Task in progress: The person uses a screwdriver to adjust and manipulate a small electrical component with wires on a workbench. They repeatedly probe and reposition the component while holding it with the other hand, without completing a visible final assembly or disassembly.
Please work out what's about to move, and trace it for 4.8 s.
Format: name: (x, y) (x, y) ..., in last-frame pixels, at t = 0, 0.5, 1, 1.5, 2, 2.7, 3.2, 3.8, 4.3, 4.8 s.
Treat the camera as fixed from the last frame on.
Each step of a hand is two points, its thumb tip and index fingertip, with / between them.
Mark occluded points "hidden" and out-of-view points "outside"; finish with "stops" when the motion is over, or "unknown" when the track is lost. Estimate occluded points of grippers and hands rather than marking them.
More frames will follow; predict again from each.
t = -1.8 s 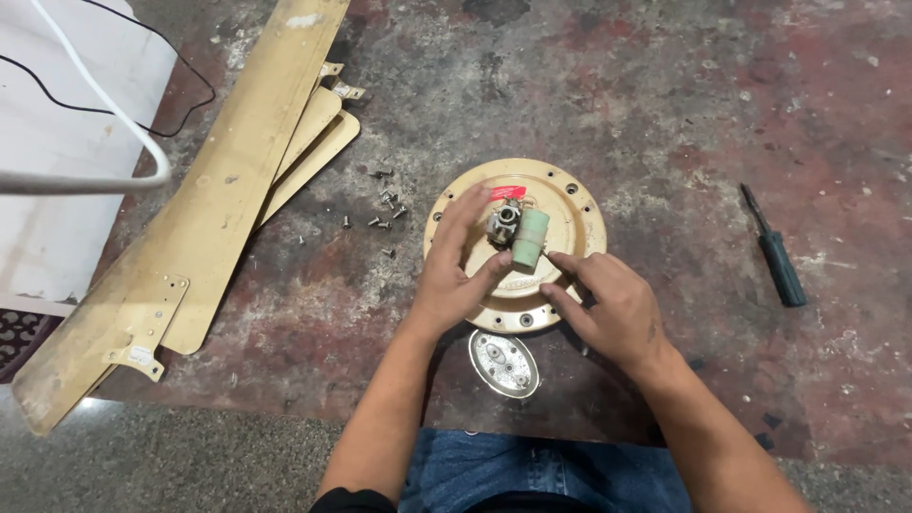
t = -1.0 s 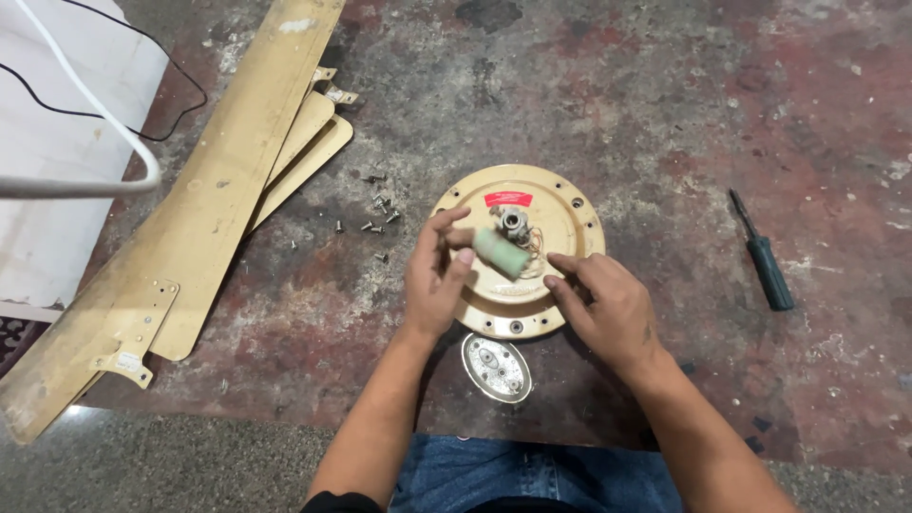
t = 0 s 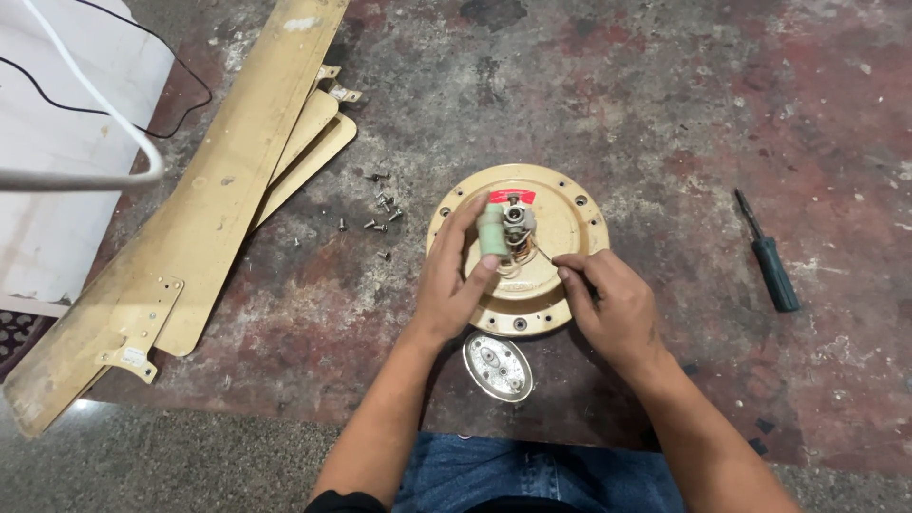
cream fan motor with green capacitor on its shaft: (510, 237) (517, 230) (517, 248) (526, 248) (523, 238) (512, 238) (505, 241) (508, 246) (512, 246) (505, 242)
screwdriver with dark green handle: (768, 254) (768, 254) (768, 254) (768, 254) (768, 254) (768, 254) (768, 254) (742, 269) (618, 264) (613, 277)
thin metal pin: (546, 256) (548, 255) (554, 261) hidden hidden hidden hidden (764, 272) stops
left hand: (489, 261)/(478, 210) (476, 265)/(462, 207) (467, 253)/(463, 205) (512, 264)/(499, 231) (522, 263)/(493, 238) (513, 259)/(489, 225) (522, 275)/(474, 217) (529, 280)/(477, 210) (484, 276)/(486, 213) (526, 222)/(509, 213)
right hand: (563, 271)/(561, 257) (564, 269)/(568, 258) (561, 264)/(568, 260) (556, 264)/(561, 256) (542, 276)/(547, 271) (535, 284)/(541, 274) (569, 269)/(567, 263) (749, 301)/(771, 294) (637, 294)/(641, 265) (629, 314)/(639, 301)

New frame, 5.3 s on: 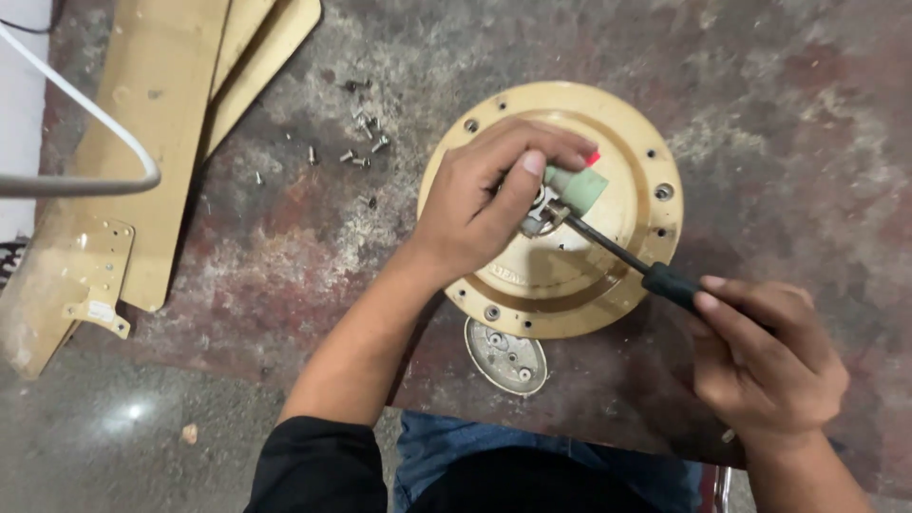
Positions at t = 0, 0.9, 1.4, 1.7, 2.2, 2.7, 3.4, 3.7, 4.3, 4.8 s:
cream fan motor with green capacitor on its shaft: (556, 197) (553, 193) (557, 199) (557, 200) (557, 193) (564, 187) (567, 197) (564, 201) (564, 205) (576, 195)
screwdriver with dark green handle: (670, 282) (669, 292) (667, 297) (662, 298) (651, 273) (613, 312) (644, 312) (634, 293) (628, 292) (654, 293)
left hand: (540, 156)/(573, 162) (552, 200)/(562, 161) (509, 228)/(552, 194) (524, 238)/(557, 189) (514, 124)/(577, 152) (524, 127)/(571, 181) (531, 127)/(588, 195) (519, 135)/(588, 187) (522, 144)/(592, 189) (535, 126)/(594, 194)
right hand: (697, 300)/(707, 294) (701, 321)/(704, 318) (694, 327)/(697, 325) (692, 325)/(697, 322) (694, 318)/(671, 306) (660, 372)/(609, 320) (644, 369)/(633, 329) (629, 336)/(621, 292) (636, 324)/(627, 282) (642, 326)/(636, 285)

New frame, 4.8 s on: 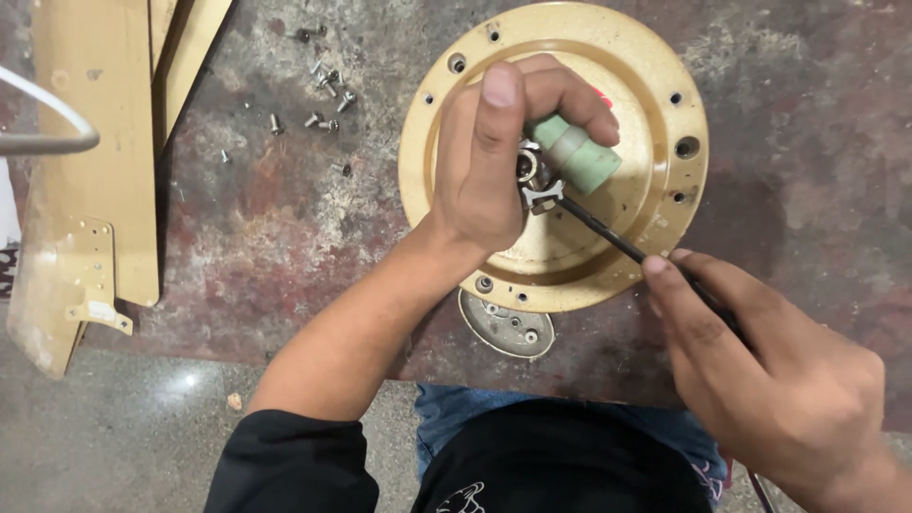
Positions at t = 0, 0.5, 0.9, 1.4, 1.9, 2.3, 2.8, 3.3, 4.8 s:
cream fan motor with green capacitor on its shaft: (563, 158) (557, 157) (560, 152) (563, 150) (579, 154) (585, 156) (579, 151) (582, 141) (572, 149)
screwdriver with dark green handle: (663, 274) (660, 272) (659, 279) (633, 289) (638, 272) (637, 277) (628, 282) (633, 271) (667, 223)
left hand: (488, 84)/(595, 147) (489, 84)/(591, 147) (482, 82)/(593, 147) (473, 90)/(593, 145) (496, 86)/(599, 157) (493, 92)/(605, 153) (470, 77)/(592, 153) (469, 60)/(597, 146) (501, 48)/(604, 119)
right hand: (661, 297)/(649, 254) (654, 289)/(639, 254) (677, 297)/(632, 273) (632, 299)/(660, 266) (633, 292)/(641, 254) (629, 308)/(627, 261) (666, 341)/(619, 279) (662, 329)/(622, 258) (700, 212)/(672, 252)

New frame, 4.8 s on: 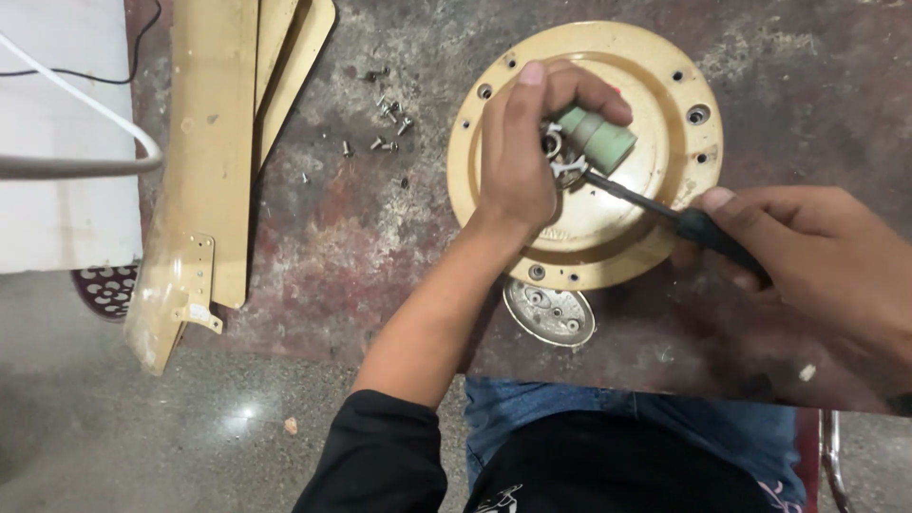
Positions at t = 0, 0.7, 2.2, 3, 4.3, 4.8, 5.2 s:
cream fan motor with green capacitor on its shaft: (586, 145) (591, 153) (594, 153) stops
screwdriver with dark green handle: (684, 222) (640, 261) (639, 262) (677, 293) (659, 279) (650, 287) (691, 287)
left hand: (524, 68)/(612, 123) (544, 50)/(621, 115) (561, 78)/(623, 115) (559, 71)/(633, 106) (568, 82)/(640, 120) stops
right hand: (712, 207)/(693, 250) (664, 282)/(632, 227) (666, 302)/(626, 241) (672, 296)/(693, 260) (661, 300)/(659, 265) (656, 306)/(660, 262) (692, 306)/(721, 264)

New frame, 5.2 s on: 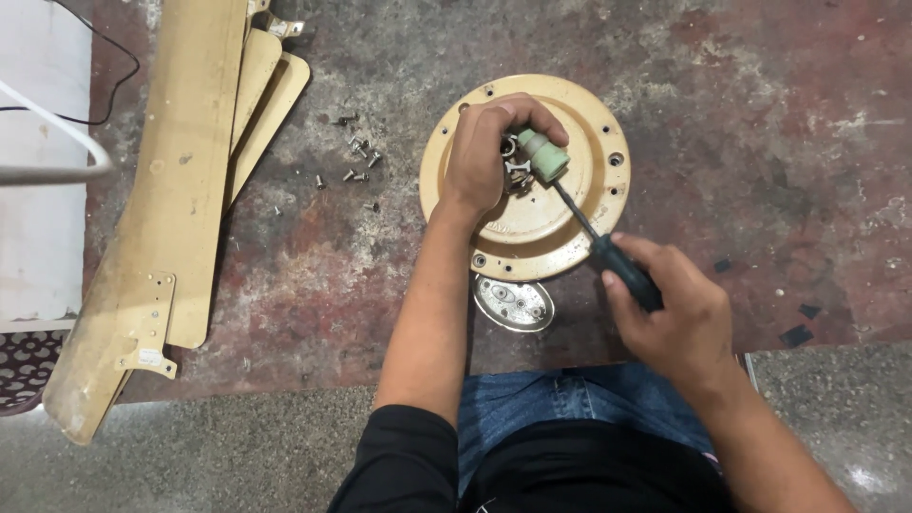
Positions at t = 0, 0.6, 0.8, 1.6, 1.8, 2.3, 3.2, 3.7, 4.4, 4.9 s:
screwdriver with dark green handle: (604, 248) (587, 240) (588, 242) (589, 243) (578, 244) (577, 241) (624, 279) stops
left hand: (505, 107)/(552, 140) (505, 109)/(553, 140) (505, 109)/(553, 140) (503, 109)/(552, 138) (505, 109)/(552, 139) (505, 110)/(552, 138) (506, 106)/(552, 130) (501, 112)/(541, 130) (493, 116)/(541, 123) (495, 112)/(537, 117)
right hand: (607, 271)/(621, 234) (602, 270)/(596, 236) (604, 270)/(594, 243) (614, 271)/(577, 246) (600, 287)/(567, 241) (595, 273)/(562, 235) (563, 225)/(559, 204) (533, 177)/(534, 157) (536, 174)/(533, 147) (540, 171)/(538, 146)

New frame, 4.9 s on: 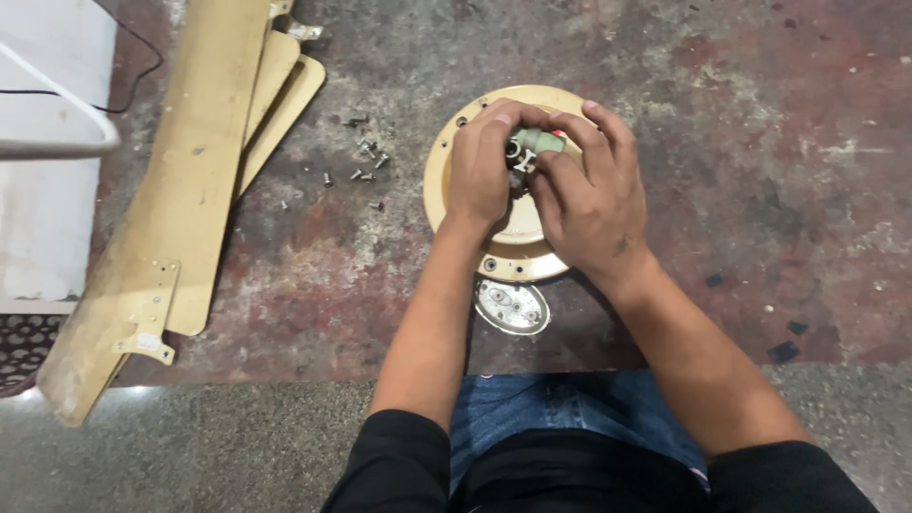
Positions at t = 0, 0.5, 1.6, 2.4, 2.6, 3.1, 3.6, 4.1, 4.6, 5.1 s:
left hand: (502, 118)/(539, 129) (486, 120)/(522, 111) (510, 153)/(507, 121) (517, 158)/(503, 120) (503, 150)/(498, 124) (496, 151)/(496, 127) (503, 161)/(500, 135) (508, 159)/(504, 137) stops
right hand: (539, 178)/(539, 153) (534, 185)/(537, 148) (547, 177)/(544, 135) (552, 180)/(548, 134) (553, 179)/(547, 134) (556, 158)/(556, 126) (551, 154)/(557, 134) stops

